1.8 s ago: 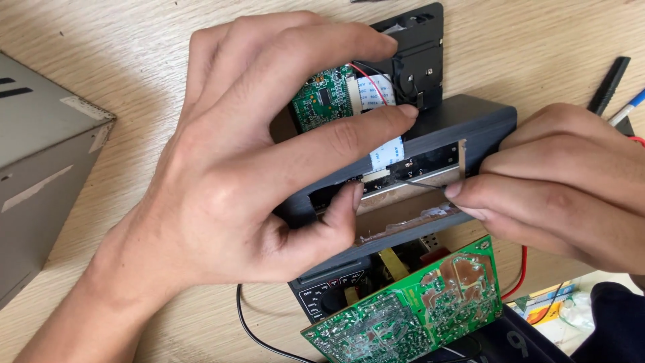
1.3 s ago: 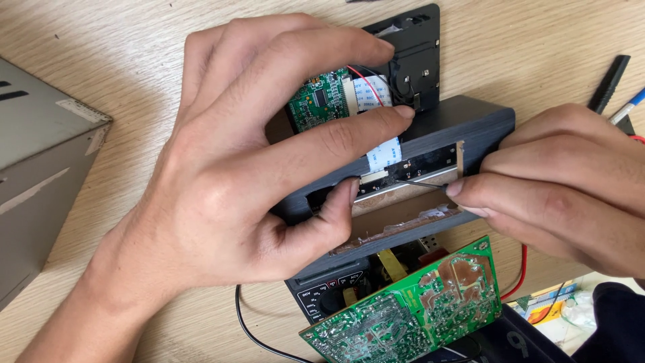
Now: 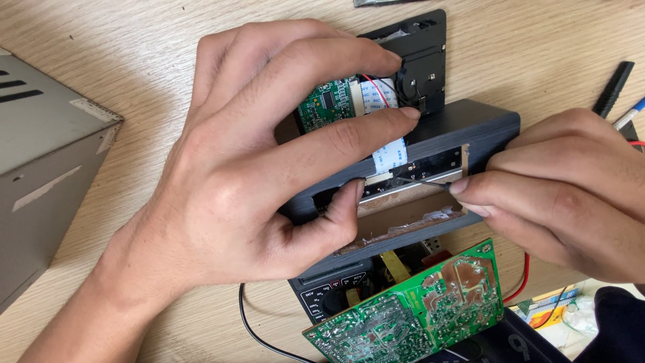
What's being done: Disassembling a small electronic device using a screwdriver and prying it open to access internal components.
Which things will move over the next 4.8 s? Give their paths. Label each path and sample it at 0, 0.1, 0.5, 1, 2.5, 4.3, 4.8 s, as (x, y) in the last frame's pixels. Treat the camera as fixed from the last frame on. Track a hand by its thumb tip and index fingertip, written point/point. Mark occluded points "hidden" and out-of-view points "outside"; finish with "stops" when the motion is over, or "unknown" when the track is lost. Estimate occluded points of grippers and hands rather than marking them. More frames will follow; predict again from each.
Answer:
small black-handled screwdriver: (447, 187) (445, 187) (446, 184) (447, 185) (463, 206) hidden hidden
black plastic panel with small green circuit board: (375, 86) (371, 86) (371, 85) (369, 86) (398, 98) (382, 85) (377, 87)
left hand: (395, 231)/(400, 100) (390, 224)/(398, 99) (381, 210)/(393, 96) (372, 195)/(389, 96) (313, 127)/(342, 52) (285, 110)/(325, 51) (288, 105)/(329, 49)
right hand: (463, 206)/(461, 192) (461, 207)/(457, 191) (459, 197)/(462, 187) (462, 201)/(459, 189) (475, 223)/(482, 204) unknown

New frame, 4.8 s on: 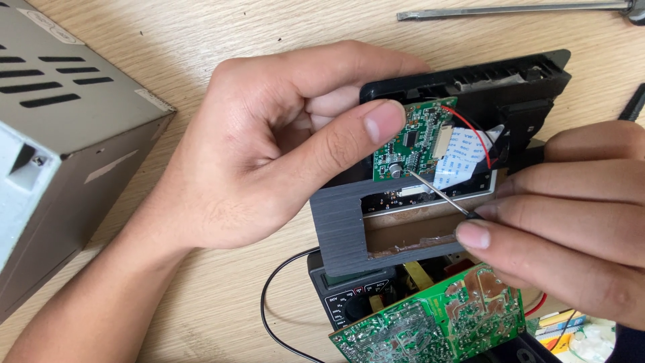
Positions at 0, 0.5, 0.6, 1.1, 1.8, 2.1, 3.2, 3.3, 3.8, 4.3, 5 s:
small black-handled screwdriver: hidden (476, 219) (483, 215) (483, 210) (481, 216) (477, 218) (482, 218) (483, 215) (486, 211) (487, 207) (499, 204)
black plastic panel with small green circuit board: (464, 115) (473, 120) (473, 121) (474, 123) (472, 121) (471, 122) (465, 126) (465, 125) stops
left hand: (379, 124)/(416, 77) (392, 129)/(431, 79) (393, 132)/(433, 80) (393, 134)/(433, 82) (390, 127)/(429, 84) (387, 124)/(425, 84) (386, 127)/(425, 99) (384, 126)/(424, 98) (357, 177)/(424, 101) (358, 182)/(418, 105) (359, 184)/(417, 108)

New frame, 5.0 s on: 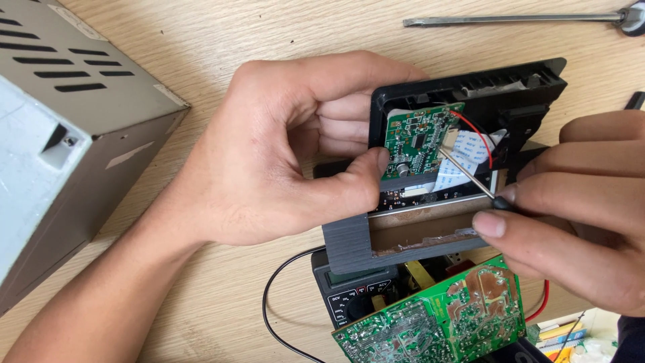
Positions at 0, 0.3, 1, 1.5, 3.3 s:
small black-handled screwdriver: (500, 203) (494, 193) (476, 192) (542, 266) (621, 151)
black plastic panel with small green circuit board: (466, 118) (465, 117) (464, 119) (479, 128) (501, 106)
left hand: (367, 176)/(425, 105) (367, 173)/(426, 104) (362, 179)/(426, 101) (379, 183)/(435, 103) (415, 157)/(469, 62)
right hand: (485, 254)/(476, 229) (481, 243)/(476, 216) (474, 253)/(465, 216) (489, 286)/(504, 254) (608, 187)/(593, 140)

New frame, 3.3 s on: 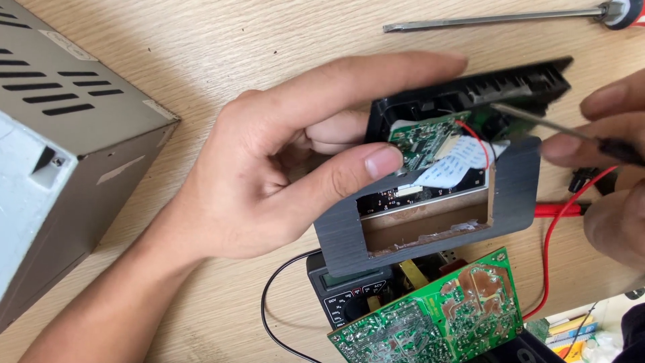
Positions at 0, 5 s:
black plastic panel with small green circuit board: (466, 113) (452, 134)
left hand: (390, 164)/(433, 72) (387, 141)/(411, 133)

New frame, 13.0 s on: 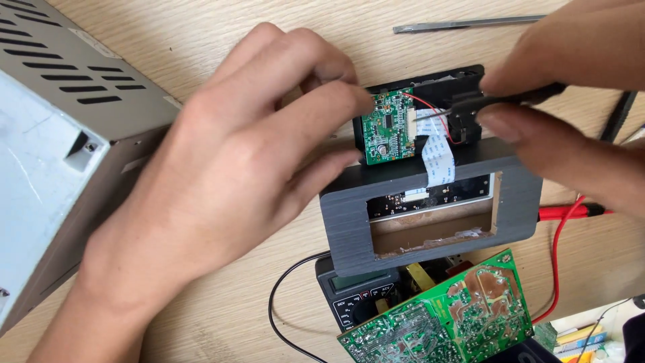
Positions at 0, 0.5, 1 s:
black plastic panel with small green circuit board: (420, 113) (440, 107) (468, 92)
left hand: (357, 161)/(368, 105) (369, 155)/(386, 87) (383, 115)/(377, 98)
right hand: (500, 101)/(488, 85) (532, 55)/(499, 30) (512, 124)/(507, 122)

